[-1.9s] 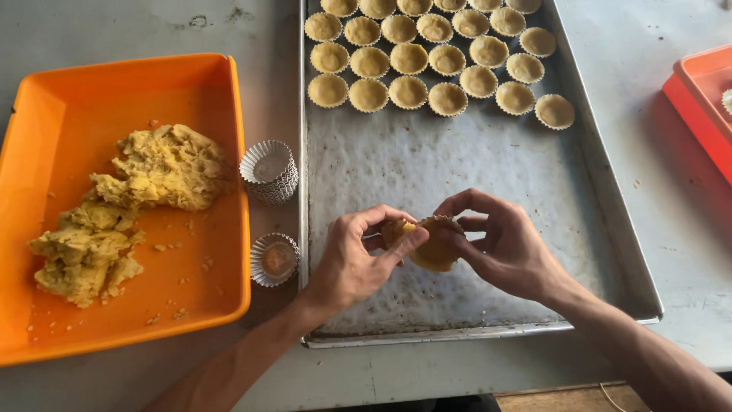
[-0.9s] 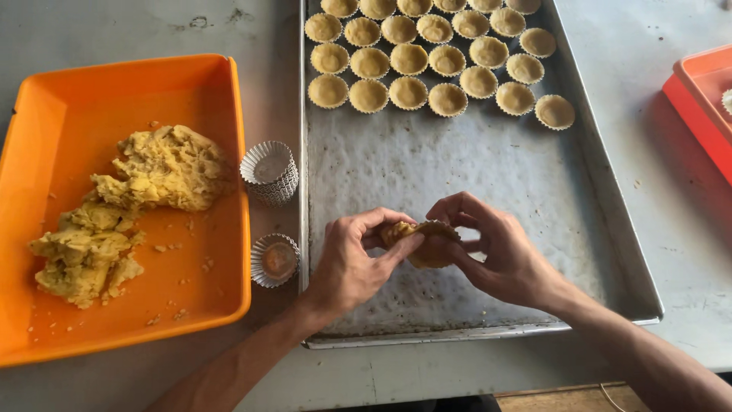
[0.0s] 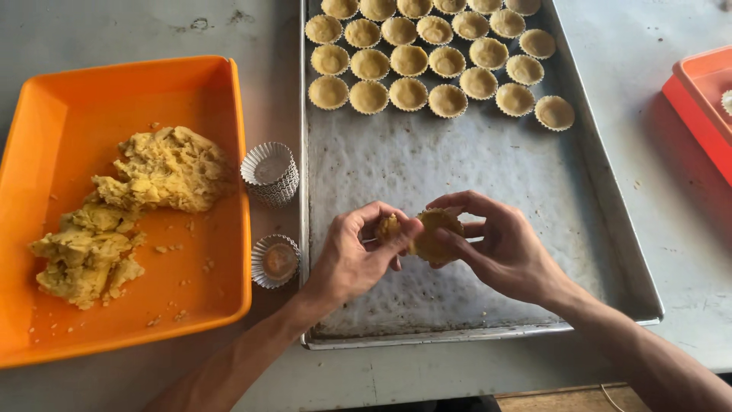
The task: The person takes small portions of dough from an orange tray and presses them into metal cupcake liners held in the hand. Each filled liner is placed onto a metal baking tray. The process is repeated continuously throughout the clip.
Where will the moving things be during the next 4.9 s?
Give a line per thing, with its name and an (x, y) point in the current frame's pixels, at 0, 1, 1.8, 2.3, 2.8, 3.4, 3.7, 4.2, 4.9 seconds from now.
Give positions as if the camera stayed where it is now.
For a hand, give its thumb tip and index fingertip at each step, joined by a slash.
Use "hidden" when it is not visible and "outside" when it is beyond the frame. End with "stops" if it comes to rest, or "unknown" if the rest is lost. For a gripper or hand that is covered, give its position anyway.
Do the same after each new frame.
fluted metal liner with dough shell: (437, 236) (431, 230) (474, 186) (473, 173) (475, 150) (480, 118) stops
small piece of yellow dough: (389, 228) (382, 229) hidden hidden hidden (357, 203) (374, 224) (322, 227) (257, 231)
left hand: (412, 218)/(412, 230) (416, 229)/(410, 223) (377, 193)/(351, 240) (381, 197)/(360, 249) (386, 201)/(381, 234) (368, 200)/(374, 189) (367, 187)/(396, 216) (251, 143)/(288, 184) (277, 246)/(274, 229)
right hand: (437, 231)/(428, 208) (442, 224)/(423, 208) (504, 180)/(488, 157) (479, 204)/(486, 199) (461, 197)/(453, 183) (465, 193)/(468, 154) (459, 200)/(456, 164) (436, 246)/(435, 225) (357, 276)/(348, 250)

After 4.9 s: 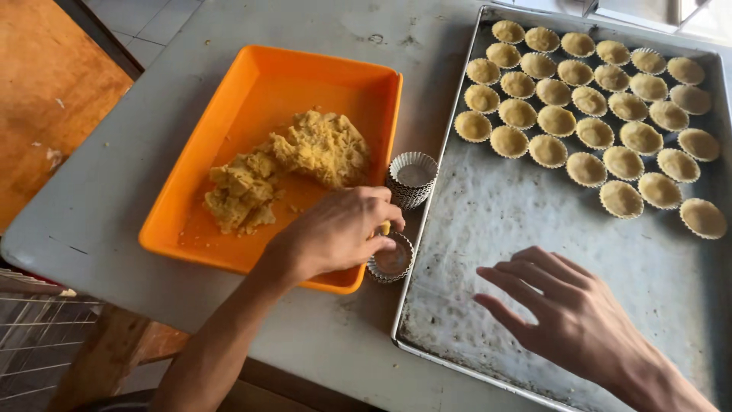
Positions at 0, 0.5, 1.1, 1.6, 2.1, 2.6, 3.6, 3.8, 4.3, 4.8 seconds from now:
fluted metal cupcake liner: (390, 256) (401, 249) (491, 289) (488, 288) (488, 291) (490, 291) (543, 277) (557, 286) (573, 272) (552, 277)
small piece of yellow dough: (384, 228) (382, 218) hidden hidden (278, 144) (284, 164) (547, 246) (566, 277) (543, 270) (525, 265)
left hand: (397, 248)/(398, 232) (402, 233)/(398, 232) (342, 165)/(353, 157) (309, 172)/(308, 146) (292, 152)/(292, 155) (264, 143)/(294, 168) (558, 214)/(554, 243) (573, 242)/(569, 264) (583, 271)/(604, 254) (557, 282)/(556, 274)
right hand: (475, 304)/(478, 277) (469, 305)/(473, 271) (503, 320)/(505, 310) (500, 314)/(498, 303) (497, 321)/(499, 307) (499, 324)/(501, 309) (545, 305)/(556, 287) (551, 310)/(552, 293) (564, 303)/(572, 281) (580, 311)/(563, 290)

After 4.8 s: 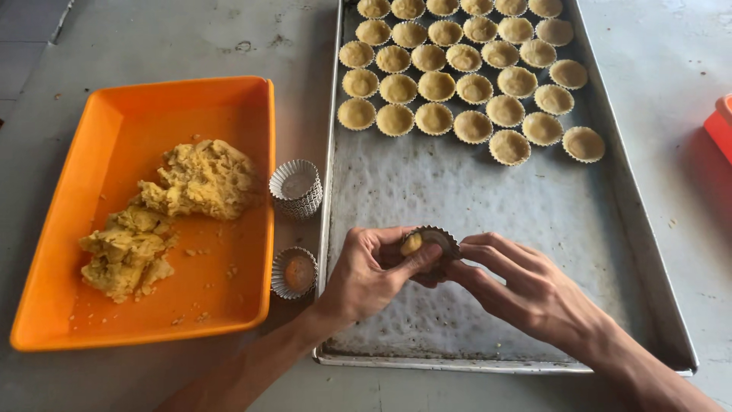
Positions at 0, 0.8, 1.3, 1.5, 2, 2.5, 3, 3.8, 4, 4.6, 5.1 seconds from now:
fluted metal cupcake liner: (430, 252) (429, 247) (444, 247) (460, 260) (459, 260) (459, 272) (454, 272) (453, 272) (453, 268) (451, 260) (443, 251)
small piece of yellow dough: (412, 244) (426, 254) (442, 254) (451, 260) (450, 256) (447, 270) (453, 271) (446, 271) (448, 266) (451, 260) (443, 251)
left hand: (439, 254)/(446, 243) (431, 247)/(431, 229) (431, 245)/(445, 213) (447, 261)/(464, 227) (459, 273)/(467, 228) (457, 284)/(466, 232) (451, 271)/(462, 244) (458, 283)/(463, 241) (459, 281)/(459, 235) (450, 261)/(450, 230) (431, 244)/(447, 243)
right hand: (460, 277)/(442, 261) (442, 294)/(444, 252) (445, 274)/(449, 225) (440, 279)/(446, 254) (455, 264)/(448, 258) (451, 269)/(445, 272) (448, 286)/(445, 279) (456, 269)/(438, 269) (458, 271)/(441, 254) (461, 260)/(444, 251) (462, 282)/(443, 263)

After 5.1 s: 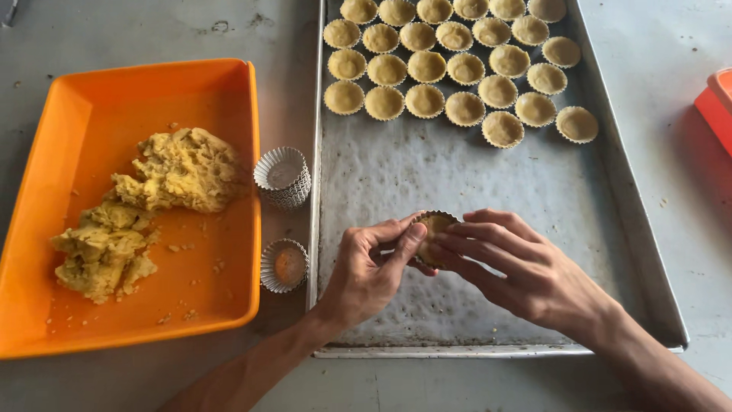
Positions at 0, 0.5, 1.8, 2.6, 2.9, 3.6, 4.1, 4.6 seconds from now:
left hand: (423, 230)/(439, 229) (427, 232)/(436, 259) (426, 258)/(437, 249) (425, 260)/(433, 258) (424, 261)/(440, 255) (421, 257)/(430, 257) (414, 248)/(428, 249) (416, 259)/(430, 256)

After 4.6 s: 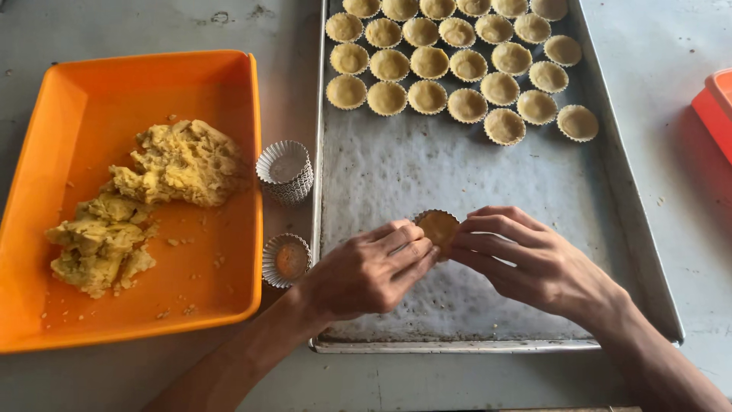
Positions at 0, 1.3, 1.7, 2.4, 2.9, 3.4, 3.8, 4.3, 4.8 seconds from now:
fluted metal cupcake liner: (436, 235) (435, 237) (438, 239) (442, 236) (442, 237) (454, 246) (459, 256) stops
small piece of yellow dough: (436, 233) (435, 235) (438, 236) (442, 235) (442, 235) (454, 246) (459, 256) stops
left hand: (419, 256)/(434, 253) (420, 248)/(427, 251) (425, 250)/(431, 252) (427, 256)/(432, 258) (426, 254)/(431, 256) (434, 268)/(435, 268) (430, 278)/(435, 271) (430, 268)/(432, 268) (431, 269)/(436, 270)
right hand: (473, 266)/(449, 251) (463, 267)/(441, 249) (463, 267)/(438, 249) (463, 266)/(448, 252) (460, 264)/(446, 250) (467, 241)/(457, 199) (458, 253)/(443, 246) (455, 263)/(436, 235) (461, 258)/(442, 234)

